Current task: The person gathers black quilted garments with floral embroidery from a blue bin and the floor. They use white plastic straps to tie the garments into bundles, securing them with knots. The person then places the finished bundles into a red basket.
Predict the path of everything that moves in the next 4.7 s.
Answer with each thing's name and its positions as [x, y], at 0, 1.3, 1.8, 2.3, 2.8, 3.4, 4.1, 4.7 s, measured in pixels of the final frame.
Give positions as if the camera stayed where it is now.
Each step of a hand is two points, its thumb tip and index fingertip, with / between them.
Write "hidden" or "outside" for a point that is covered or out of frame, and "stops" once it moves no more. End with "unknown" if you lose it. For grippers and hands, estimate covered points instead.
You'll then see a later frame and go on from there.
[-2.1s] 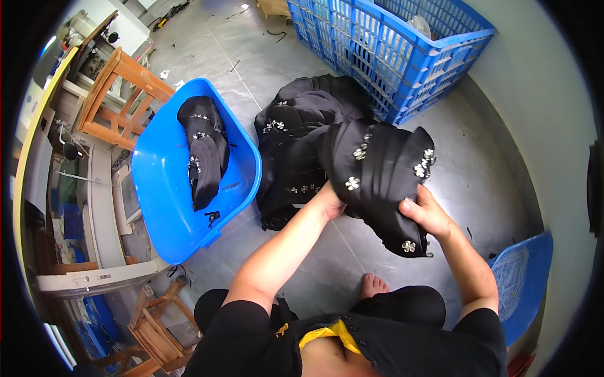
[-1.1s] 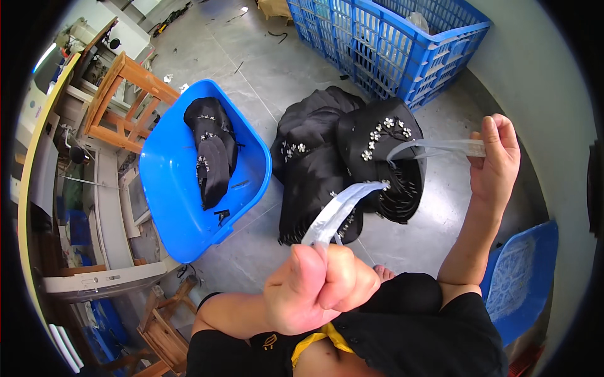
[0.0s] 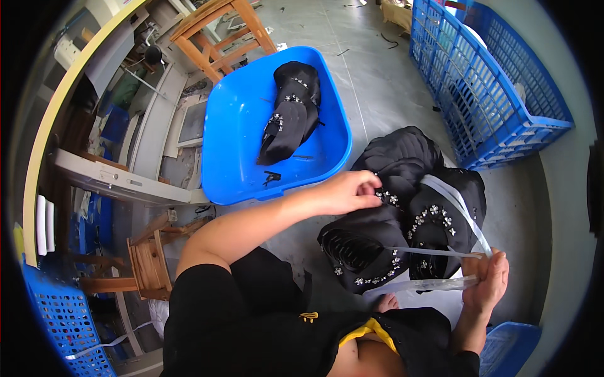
small stack of black floral garments: [291, 111] [295, 90] [289, 96] [260, 127] [305, 68] [440, 203] [436, 201] [459, 210]
white plastic strap: [462, 240] [438, 196] [436, 193] [437, 171] [407, 177] [441, 212] [454, 192] [432, 244]
left hand: [378, 203]/[377, 189] [324, 120]/[306, 109] [307, 127]/[290, 122] [257, 142]/[262, 140] [234, 65]/[288, 46] [387, 189]/[403, 178] [392, 192]/[402, 185] [403, 218]/[416, 198]
right hand: [504, 255]/[486, 278] [452, 216]/[461, 235] [443, 209]/[445, 227] [429, 206]/[431, 217] [400, 223]/[396, 229] [428, 214]/[424, 210] [479, 197]/[482, 187] [429, 223]/[416, 211]

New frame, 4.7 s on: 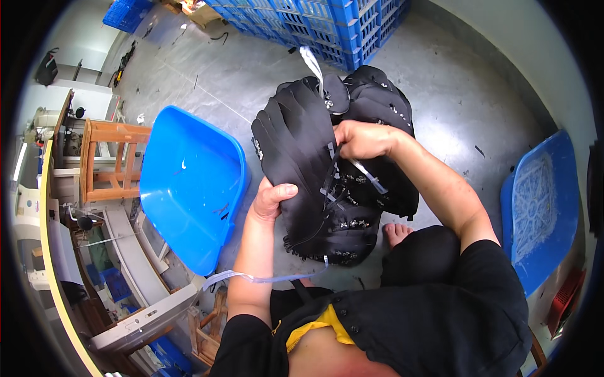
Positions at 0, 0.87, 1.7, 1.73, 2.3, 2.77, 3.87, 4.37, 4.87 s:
large bundle of black floral garments: [370, 179] [370, 179] [370, 179] [370, 179] [262, 192] [238, 177] [272, 153] [383, 182] [356, 183]
small stack of black floral garments: [297, 156] [366, 139] [356, 166] [355, 164] [410, 98] [410, 126] [339, 96] [484, 78] [490, 148]
white plastic strap: [363, 172] [297, 266] [374, 135] [375, 132] [184, 168] [148, 210] [220, 230] [194, 320] [220, 283]
left hand: [294, 188]/[306, 153] [425, 196]/[417, 175] [323, 274]/[335, 269] [326, 274]/[336, 269] [196, 206]/[209, 200] [186, 287]/[190, 281] [261, 274]/[267, 277] [232, 323]/[242, 325] [215, 273]/[219, 274]
right hand: [343, 157]/[321, 160] [367, 192]/[369, 177] [370, 155]/[368, 165] [371, 153]/[368, 163] unknown

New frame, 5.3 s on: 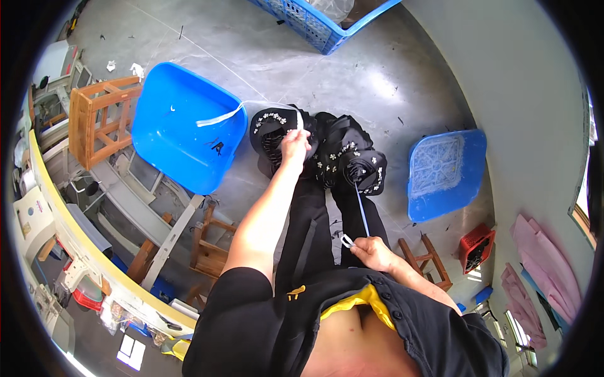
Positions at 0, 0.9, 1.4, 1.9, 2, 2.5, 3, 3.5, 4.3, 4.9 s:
large bundle of black floral garments: [321, 149] [331, 129] [326, 115] [320, 113] [318, 114] [316, 111] [317, 108] [318, 107] [310, 114] [304, 119]
white plastic strap: [288, 109] [339, 140] [326, 142] [301, 182] [297, 178] [302, 164] [304, 153] [323, 118] [311, 142] [310, 143]
left hand: [303, 131]/[308, 135] [331, 165]/[330, 166] [341, 144]/[343, 136] [332, 135]/[329, 139] [332, 135]/[329, 137] [330, 131]/[324, 135] [324, 126]/[323, 127] [315, 118]/[314, 120] [306, 130]/[306, 127] [308, 132]/[305, 129]
right hand: [353, 250]/[359, 252] [315, 191]/[312, 188] [276, 183]/[281, 180] [329, 128]/[323, 120] [337, 132]/[335, 128] [334, 130]/[334, 127] [333, 121]/[331, 118] [340, 119]/[343, 120] [315, 124]/[309, 124] [312, 129]/[310, 129]

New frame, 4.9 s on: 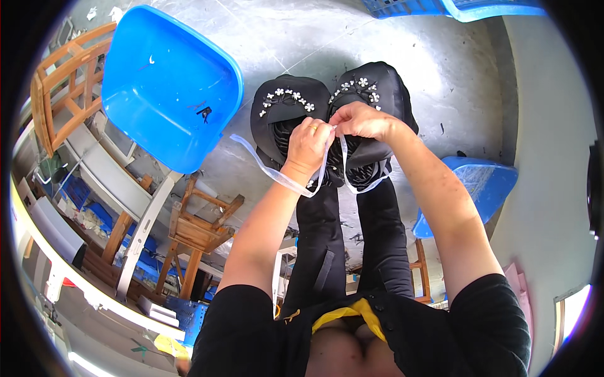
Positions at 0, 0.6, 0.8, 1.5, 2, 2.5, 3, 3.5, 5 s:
large bundle of black floral garments: [332, 118] [334, 119] [331, 119] [341, 116] [344, 114] [341, 115] [344, 113] [346, 114] [341, 116]
white plastic strap: [330, 151] [337, 128] [339, 125] [357, 150] [315, 116] [340, 163] [330, 146] [336, 144] [333, 158]
left hand: [331, 132]/[328, 130] [333, 133]/[324, 131] [330, 132]/[321, 131] [337, 123]/[340, 125] [331, 128]/[332, 125] [336, 130]/[333, 126] [335, 123]/[331, 117] [328, 109]/[328, 104] [337, 112]/[325, 117]
right hand: [338, 129]/[335, 128] [366, 94]/[360, 89] [385, 106]/[379, 103] [376, 195]/[380, 193] [329, 126]/[337, 120] [362, 217]/[366, 205] [338, 118]/[332, 115] [336, 111]/[327, 107] [345, 114]/[353, 95]

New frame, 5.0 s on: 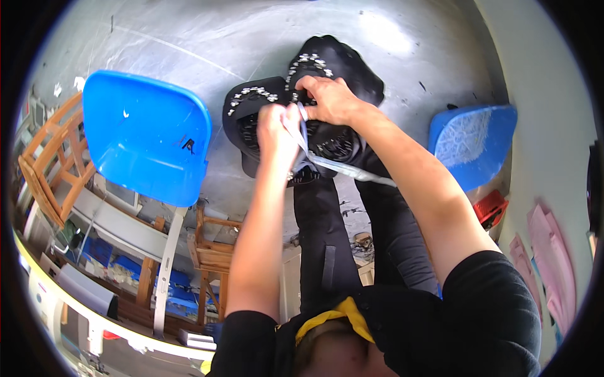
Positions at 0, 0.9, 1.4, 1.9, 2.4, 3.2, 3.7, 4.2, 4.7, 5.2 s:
large bundle of black floral garments: [304, 108] [306, 118] [405, 167] [502, 204] [506, 239] [514, 230] [514, 221] [505, 216] [506, 243] [499, 228]
white plastic strap: [310, 153] [300, 218] [391, 287] [512, 253] [510, 265] [518, 248] [518, 243] [506, 244] [515, 257] [505, 234]
left hand: [297, 106]/[288, 115] [297, 175]/[289, 189] [401, 283]/[385, 288] [503, 248]/[499, 249] [507, 265]/[505, 265] [519, 247]/[520, 246] [515, 245]/[515, 244] [507, 242]/[505, 240] [517, 254]/[517, 253] [505, 235]/[507, 232]
right hand: [307, 105]/[309, 84] [374, 260]/[374, 255] [373, 286]/[372, 282] [386, 296]/[384, 293] [401, 296]/[399, 294] [433, 288]/[430, 286] [446, 281]/[444, 280] [465, 276]/[464, 273] [442, 282]/[439, 281] [469, 281]/[466, 279]

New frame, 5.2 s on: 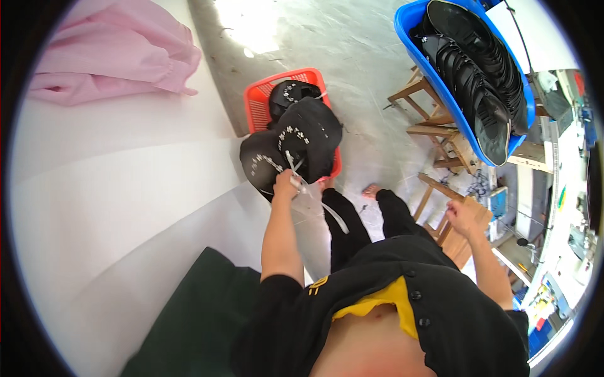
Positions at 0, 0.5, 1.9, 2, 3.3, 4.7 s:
large bundle of black floral garments: [293, 146] [302, 145] [375, 184] stops
white plastic strap: [304, 186] [295, 166] hidden hidden hidden hidden
left hand: [297, 174]/[293, 178] [295, 169]/[292, 161] [402, 257]/[401, 254] [400, 257]/[399, 254] [367, 284]/[367, 277] [356, 214]/[355, 212]
right hand: [449, 215]/[449, 208] [415, 253]/[418, 246] [368, 299]/[365, 298] [367, 294]/[364, 293] [360, 294]/[353, 298] [364, 231]/[362, 229]

